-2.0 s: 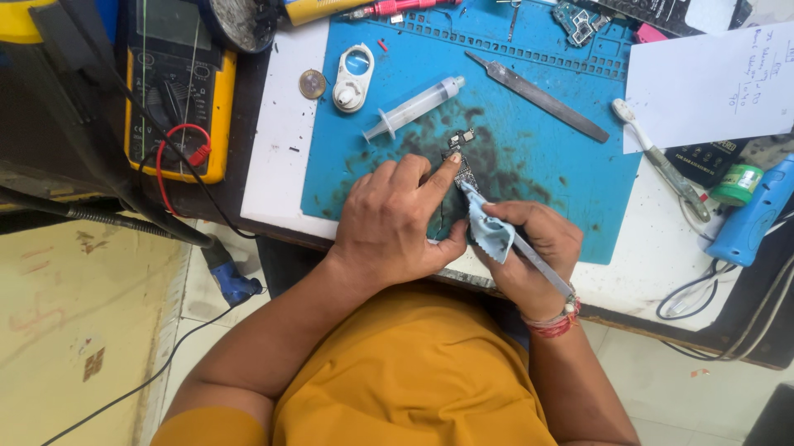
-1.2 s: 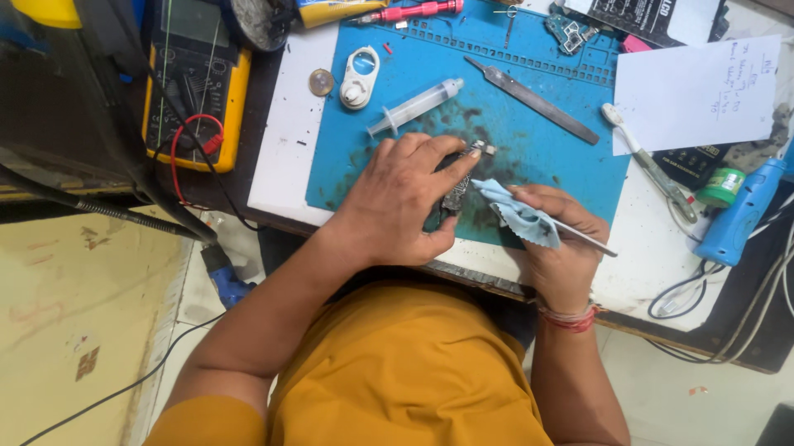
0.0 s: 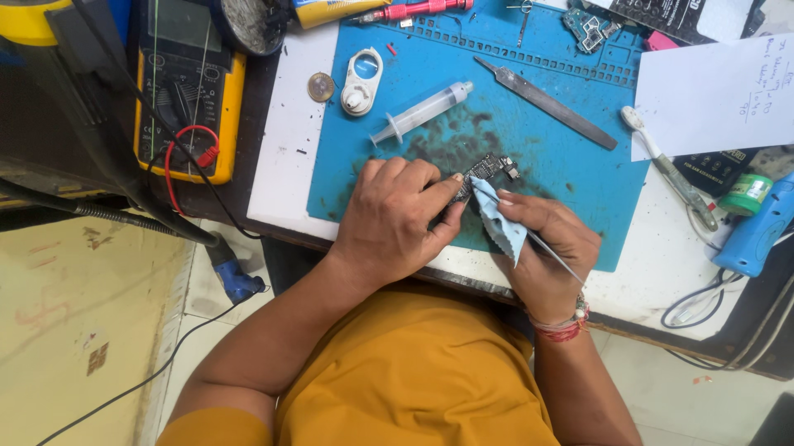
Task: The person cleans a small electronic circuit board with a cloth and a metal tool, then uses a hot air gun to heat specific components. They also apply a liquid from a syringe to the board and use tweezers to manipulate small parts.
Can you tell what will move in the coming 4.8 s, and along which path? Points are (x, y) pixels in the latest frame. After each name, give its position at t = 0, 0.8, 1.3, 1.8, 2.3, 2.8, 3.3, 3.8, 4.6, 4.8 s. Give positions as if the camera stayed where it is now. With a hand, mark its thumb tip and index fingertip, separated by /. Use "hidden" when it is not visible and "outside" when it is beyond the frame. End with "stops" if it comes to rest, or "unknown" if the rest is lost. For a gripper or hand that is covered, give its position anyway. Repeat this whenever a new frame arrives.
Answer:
small black circuit board: (471, 180) (475, 181) (474, 180) (474, 182) (473, 185) (467, 189) stops
light blue cleaning cloth: (501, 223) (504, 223) (504, 226) (510, 226) (520, 221) (519, 227) (499, 229) (494, 232) stops
metal tweezers: (535, 237) (537, 238) (536, 242) (545, 243) (554, 240) (553, 246) (532, 242) (525, 247) (526, 246) (522, 252)
left hand: (458, 209)/(460, 181) (460, 208)/(462, 181) (459, 210)/(462, 183) (458, 210)/(461, 181) (454, 204)/(449, 169) (474, 239)/(463, 163) (467, 226)/(469, 166) stops
right hand: (489, 217)/(501, 207) (492, 220)/(504, 206) (490, 221)/(504, 207) (497, 221)/(515, 209) (509, 213)/(525, 204) (500, 217)/(520, 209) (485, 226)/(499, 212) (482, 226)/(495, 216) stops

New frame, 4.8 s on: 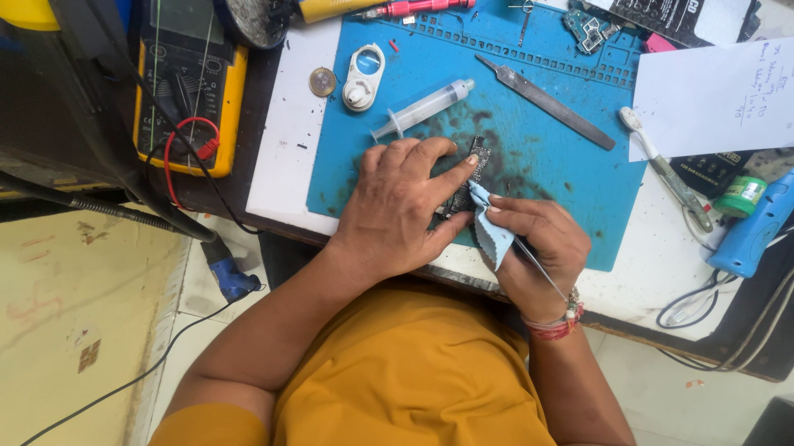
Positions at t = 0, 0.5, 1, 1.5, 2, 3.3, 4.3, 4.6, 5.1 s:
light blue cleaning cloth: (491, 230) (481, 232) (483, 230) (484, 229) (484, 231) (506, 220) stops
metal tweezers: (522, 248) (506, 255) (509, 254) (509, 253) (514, 251) (540, 234) stops
right hand: (486, 224)/(494, 212) (498, 245)/(484, 214) (501, 244)/(487, 213) (500, 241)/(489, 212) (494, 233)/(488, 214) (496, 212)/(508, 199) stops

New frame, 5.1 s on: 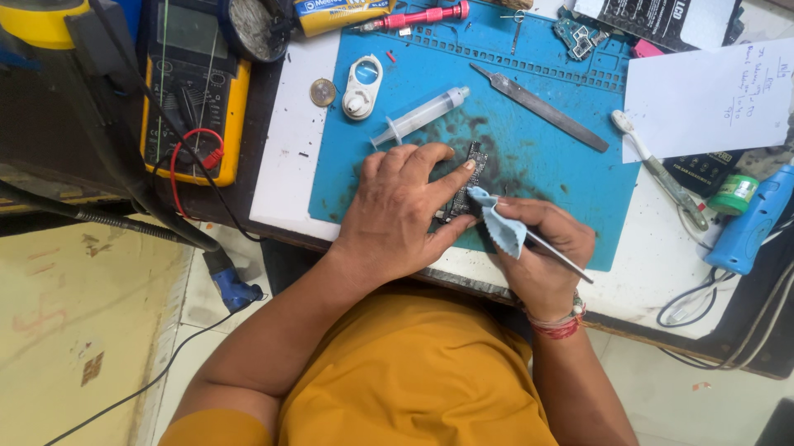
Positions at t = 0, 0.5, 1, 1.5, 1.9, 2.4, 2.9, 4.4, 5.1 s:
left hand: (468, 224)/(468, 167) (468, 225)/(468, 167) (469, 226)/(468, 167) (471, 226)/(470, 167) (470, 226)/(470, 167) (471, 226)/(471, 167) (471, 226)/(471, 167) (455, 207)/(465, 180) (453, 207)/(464, 180)

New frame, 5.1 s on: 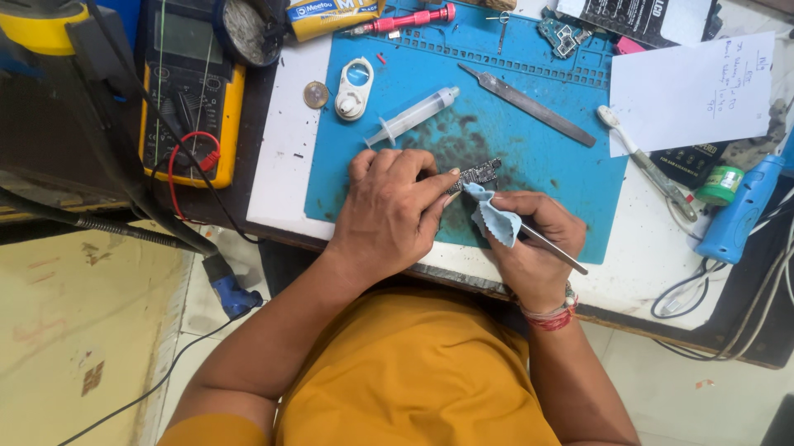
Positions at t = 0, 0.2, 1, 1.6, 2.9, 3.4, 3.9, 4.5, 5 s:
small black circuit board: (465, 180) (465, 180) (449, 172) (451, 172) (458, 185) (454, 182) stops
light blue cleaning cloth: (496, 218) (502, 218) (491, 221) (488, 219) (349, 165) (321, 137) stops
metal tweezers: (530, 232) (534, 234) (521, 233) (519, 230) (615, 247) (520, 227) (522, 232) stops
left hand: (445, 203)/(455, 177) (443, 207)/(455, 174) (434, 195)/(440, 164) (435, 195)/(443, 168) (326, 197)/(327, 157) (437, 212)/(435, 175) (443, 208)/(442, 179) stops
right hand: (482, 213)/(495, 200) (487, 212)/(502, 203) (475, 213)/(488, 200) (476, 212)/(487, 198) (657, 250)/(595, 228) (500, 212)/(499, 195) (499, 212)/(505, 203) (489, 211)/(497, 206) (489, 211)/(496, 205)

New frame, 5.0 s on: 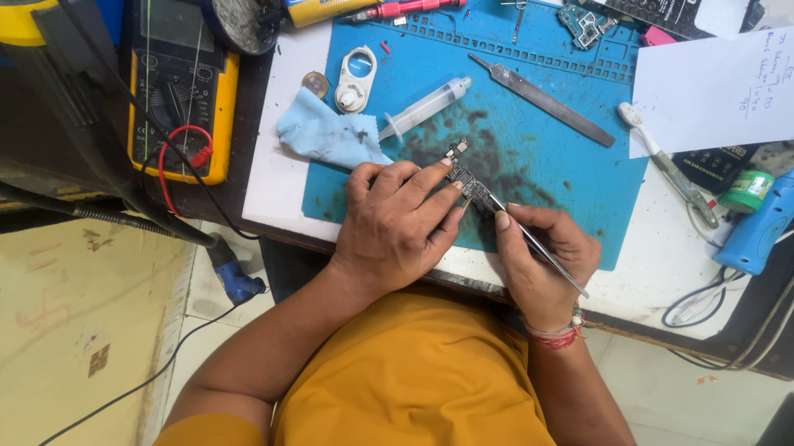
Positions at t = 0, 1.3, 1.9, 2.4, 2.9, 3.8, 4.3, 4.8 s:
left hand: (457, 212)/(456, 186) (458, 213)/(456, 188) (457, 212)/(455, 186) (457, 212)/(456, 186) (457, 212)/(456, 186) (477, 237)/(454, 180) (467, 228)/(457, 182) (459, 216)/(455, 187)

